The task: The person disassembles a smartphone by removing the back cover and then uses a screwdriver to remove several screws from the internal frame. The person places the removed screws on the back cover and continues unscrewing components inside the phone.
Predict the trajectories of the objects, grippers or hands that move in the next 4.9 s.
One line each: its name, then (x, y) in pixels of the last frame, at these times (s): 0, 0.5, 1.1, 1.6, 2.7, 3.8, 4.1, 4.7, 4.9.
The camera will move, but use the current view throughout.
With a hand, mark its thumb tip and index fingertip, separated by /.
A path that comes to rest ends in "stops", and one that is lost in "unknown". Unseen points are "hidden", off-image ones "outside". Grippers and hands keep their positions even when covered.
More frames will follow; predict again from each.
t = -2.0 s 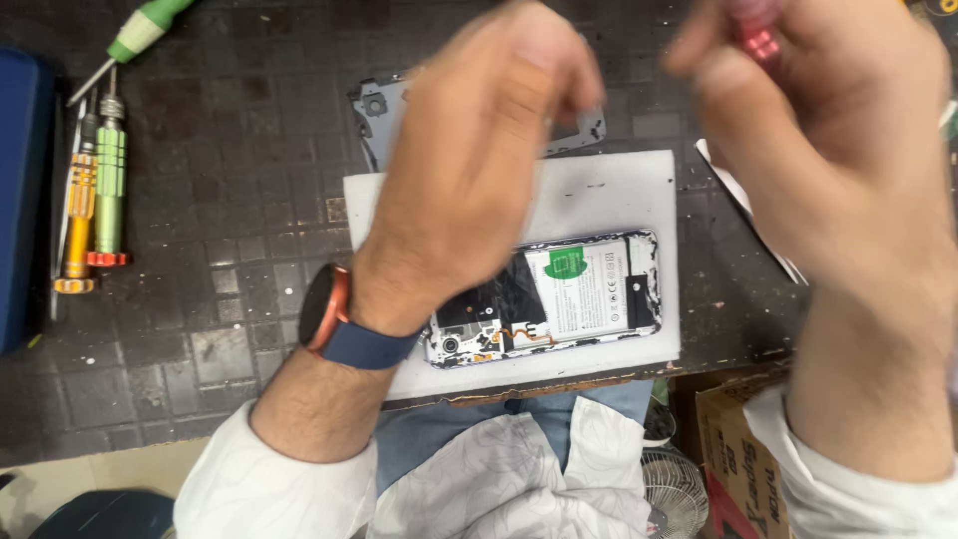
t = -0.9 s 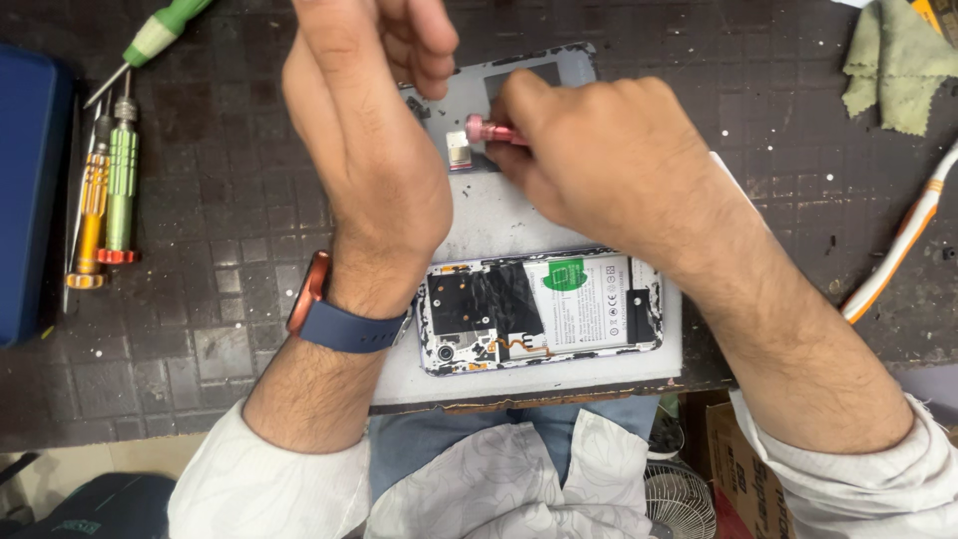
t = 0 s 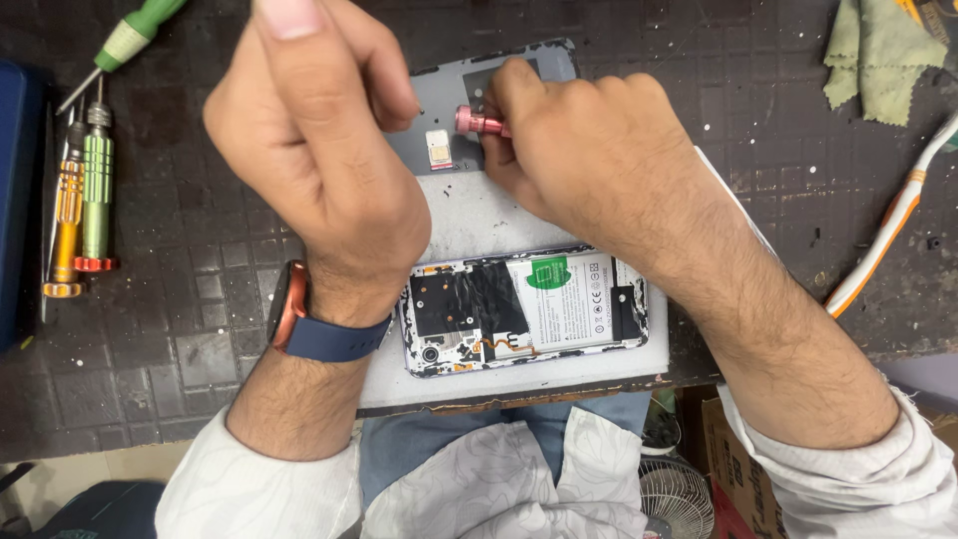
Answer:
red precision screwdriver: (486, 123) (588, 42) (585, 59) (591, 72) outside outside outside outside outside
left hand: (288, 17)/(399, 104) (461, 16)/(477, 59) (522, 47)/(537, 67) (510, 53)/(508, 86) outside/(499, 110) (495, 27)/(528, 109) (486, 23)/(525, 108) (490, 29)/(528, 102) (493, 25)/(535, 98)
right hand: (493, 139)/(531, 109) (571, 45)/(573, 32) (557, 48)/(574, 36) (548, 52)/(572, 54) outside outside outside outside (658, 0)/outside

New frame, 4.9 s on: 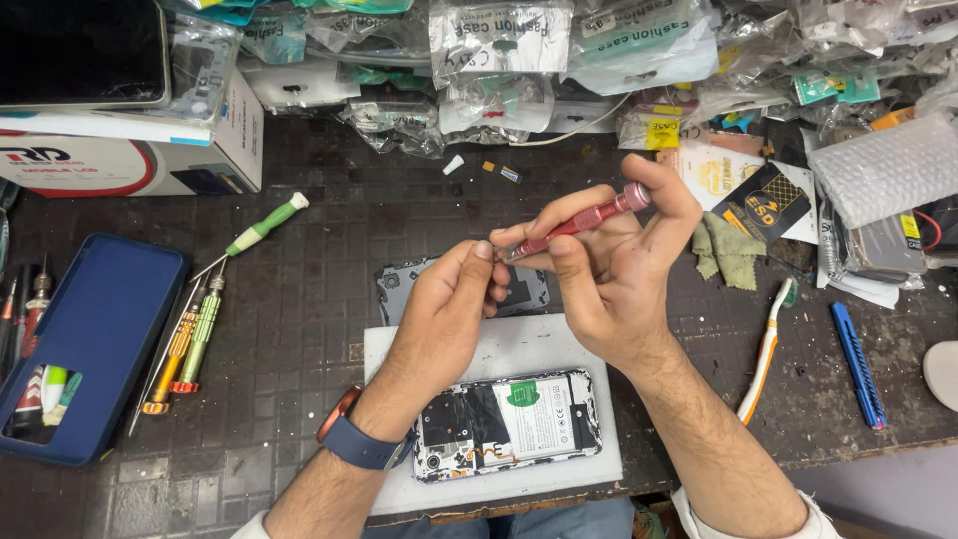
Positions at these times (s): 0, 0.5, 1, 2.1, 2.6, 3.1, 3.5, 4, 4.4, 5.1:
red precision screwdriver: (569, 226) (569, 235) (571, 249) (452, 350) (442, 376) (453, 393) hidden hidden hidden (452, 357)
left hand: (482, 245)/(508, 281) (482, 247)/(520, 257) (443, 230)/(502, 270) (352, 212)/(411, 248) (352, 213)/(412, 248) (355, 213)/(414, 249) (355, 214)/(415, 250) (358, 214)/(417, 248) stops
right hand: (557, 234)/(621, 164) (538, 248)/(610, 184) (541, 254)/(623, 197) (441, 389)/(449, 322) (448, 399)/(447, 348) (438, 440)/(448, 392) (445, 412)/(414, 377) (456, 399)/(424, 344) (450, 380)/(424, 336) (452, 372)/(440, 334)

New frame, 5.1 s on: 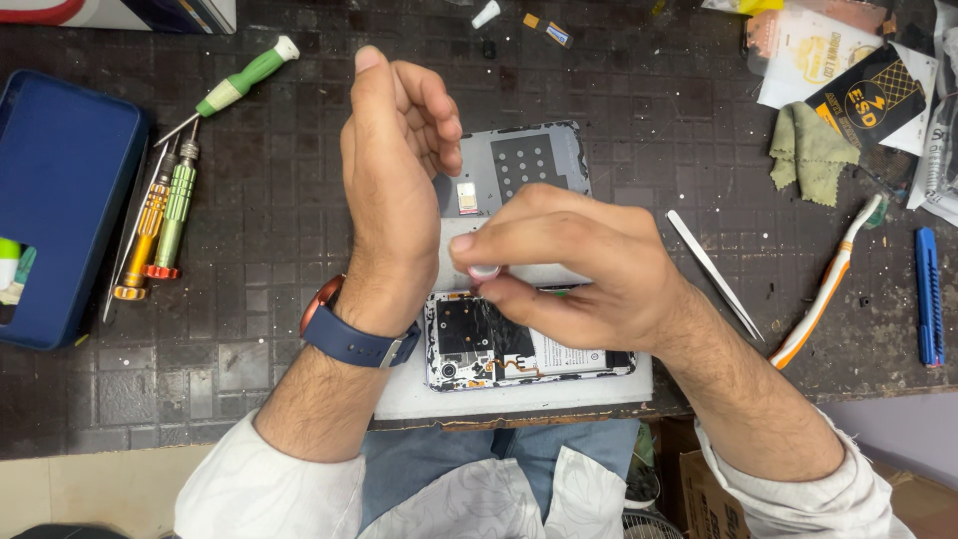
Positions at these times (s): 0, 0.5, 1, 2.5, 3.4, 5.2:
red precision screwdriver: (482, 274) (472, 303) (483, 295) (472, 283) (539, 163) (485, 245)
left hand: (357, 56)/(440, 115) (353, 52)/(437, 115) (351, 58)/(438, 117) (351, 53)/(435, 122) (347, 58)/(435, 119) (323, 61)/(418, 114)
right hand: (477, 290)/(470, 245) (466, 316)/(468, 280) (477, 324)/(492, 270) (472, 318)/(482, 283) (528, 179)/(550, 117) (468, 277)/(489, 193)

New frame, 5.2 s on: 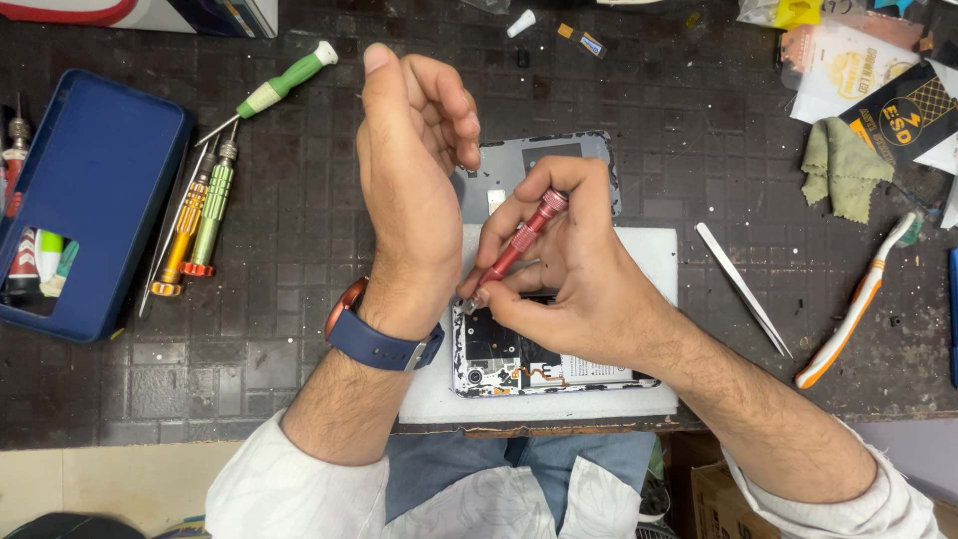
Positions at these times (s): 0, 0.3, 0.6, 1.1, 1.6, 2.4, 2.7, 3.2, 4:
red precision screwdriver: (516, 247) (515, 253) (499, 289) (474, 319) (491, 297) (494, 311) (495, 316) (468, 317) (476, 320)
right hand: (497, 279)/(523, 195) (491, 288)/(523, 205) (487, 317)/(490, 270) (470, 347)/(451, 282) (469, 331)/(467, 251) (478, 328)/(437, 284) (478, 351)/(464, 344) (461, 355)/(458, 321) (470, 350)/(468, 311)

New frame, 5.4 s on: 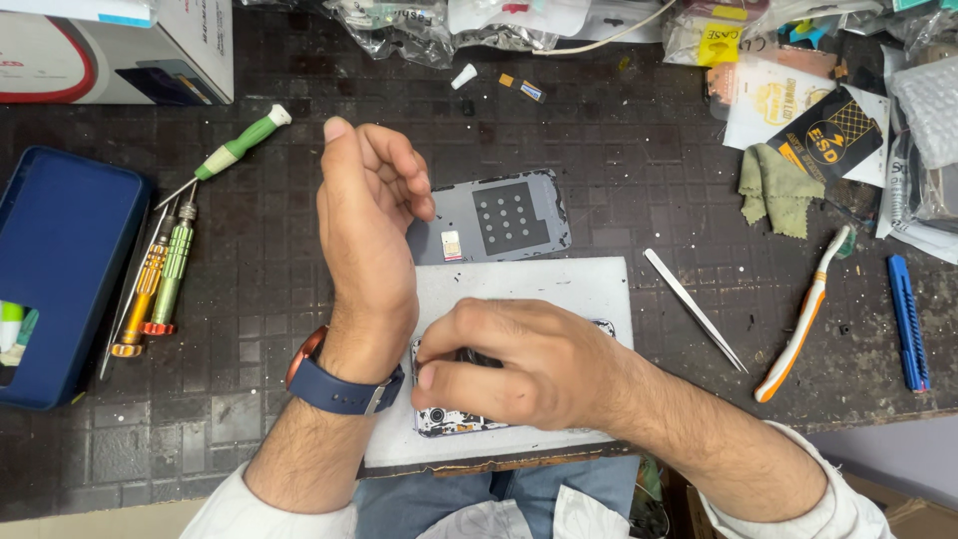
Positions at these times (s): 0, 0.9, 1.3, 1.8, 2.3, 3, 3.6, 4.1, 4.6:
red precision screwdriver: hidden (527, 204) (525, 205) (513, 204) (538, 192) (451, 339) (453, 341) (451, 349) (453, 377)
left hand: (327, 122)/(406, 172) (299, 125)/(387, 169) (262, 125)/(352, 163) (276, 128)/(370, 173) (281, 131)/(375, 178) (285, 140)/(377, 180) (293, 143)/(379, 182) stops
right hand: (429, 394)/(430, 382) (520, 213)/(563, 156) (516, 214)/(561, 157) (511, 214)/(535, 148) (533, 200)/(583, 127) (446, 358)/(431, 289) (452, 360)/(434, 294) (450, 371)/(432, 303) (463, 428)/(407, 415)

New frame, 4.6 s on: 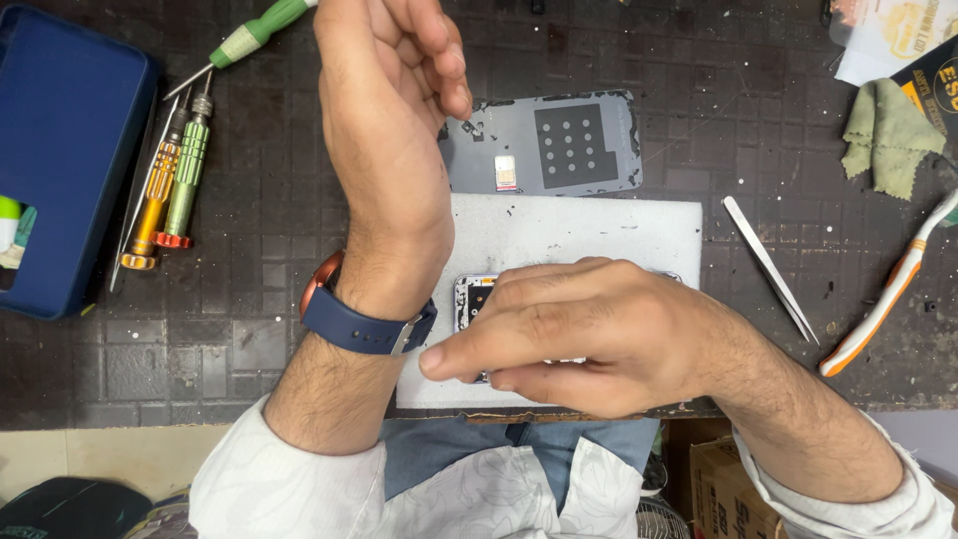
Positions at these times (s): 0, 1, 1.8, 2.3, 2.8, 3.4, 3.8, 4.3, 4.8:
red precision screwdriver: (499, 316) (508, 404) (513, 408) (512, 390) (508, 399) (511, 388) (504, 413) (568, 302) (637, 181)
left hand: outside/(431, 60) outside/(437, 55) outside/(444, 62) outside/(437, 62) outside/(439, 65) outside/(447, 70) stops
right hand: (505, 374)/(447, 357) (494, 478)/(485, 447) (495, 459)/(510, 426) (484, 453)/(508, 416) (480, 448)/(514, 414) (509, 445)/(530, 399) (496, 462)/(500, 436) (492, 437)/(488, 418) (619, 201)/(697, 116)

